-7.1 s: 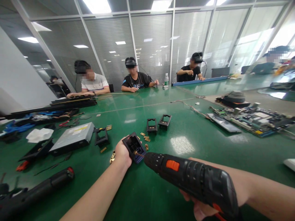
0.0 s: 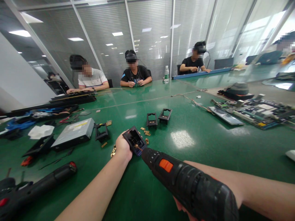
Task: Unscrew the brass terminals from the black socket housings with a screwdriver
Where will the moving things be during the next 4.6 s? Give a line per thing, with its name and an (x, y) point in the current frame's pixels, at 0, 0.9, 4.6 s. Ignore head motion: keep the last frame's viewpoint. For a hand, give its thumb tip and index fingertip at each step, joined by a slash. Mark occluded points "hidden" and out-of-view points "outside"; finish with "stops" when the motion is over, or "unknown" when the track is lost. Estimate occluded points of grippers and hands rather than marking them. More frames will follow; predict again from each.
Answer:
right hand: outside/(192, 211) outside/(198, 207) unknown

